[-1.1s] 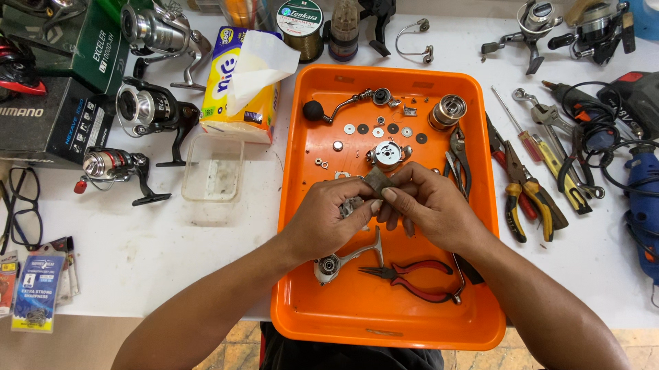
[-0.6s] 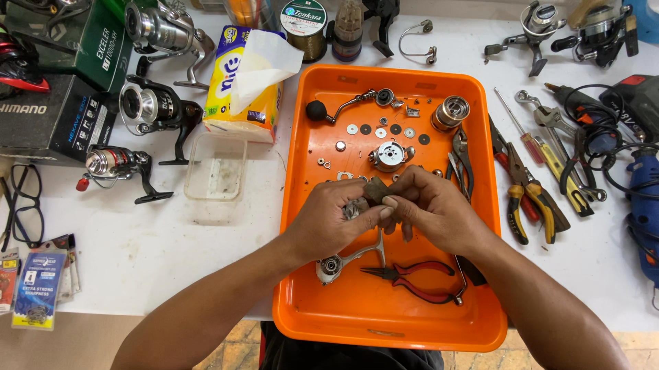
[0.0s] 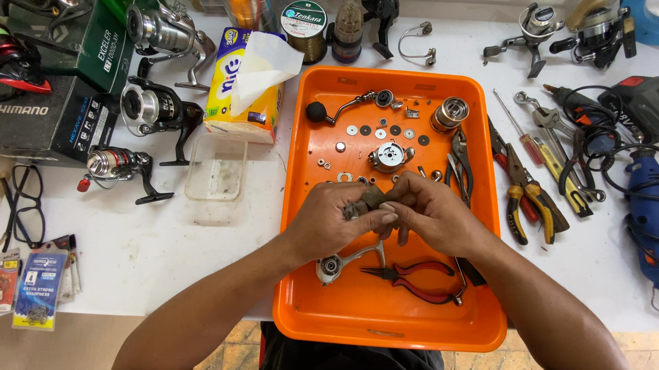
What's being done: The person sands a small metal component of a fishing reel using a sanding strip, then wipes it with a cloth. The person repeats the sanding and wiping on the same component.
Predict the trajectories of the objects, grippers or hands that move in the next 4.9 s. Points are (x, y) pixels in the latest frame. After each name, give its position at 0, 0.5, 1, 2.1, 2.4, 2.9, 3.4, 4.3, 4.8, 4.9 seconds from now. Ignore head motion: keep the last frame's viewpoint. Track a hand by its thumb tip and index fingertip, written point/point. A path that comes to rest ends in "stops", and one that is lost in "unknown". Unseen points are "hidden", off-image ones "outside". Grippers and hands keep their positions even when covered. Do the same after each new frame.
dark sanding strip: (374, 196) (374, 200) (372, 212) stops
left hand: (388, 208)/(383, 215) (388, 209)/(375, 218) (391, 226)/(372, 229) (391, 229)/(376, 223) (388, 232)/(377, 222) (390, 232)/(379, 219) (393, 234)/(381, 220) stops
right hand: (385, 208)/(380, 207) (384, 212)/(377, 211) (384, 222)/(380, 218) (388, 222)/(383, 218) (387, 218)/(383, 217) stops

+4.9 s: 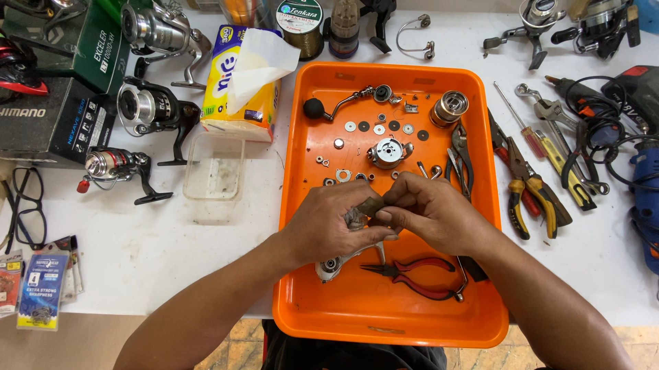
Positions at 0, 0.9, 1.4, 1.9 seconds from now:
dark sanding strip: (372, 207) (372, 207) (379, 198) (377, 193)
left hand: (393, 232)/(381, 215) (391, 232)/(378, 217) (386, 218)/(375, 214) (386, 210)/(374, 209)

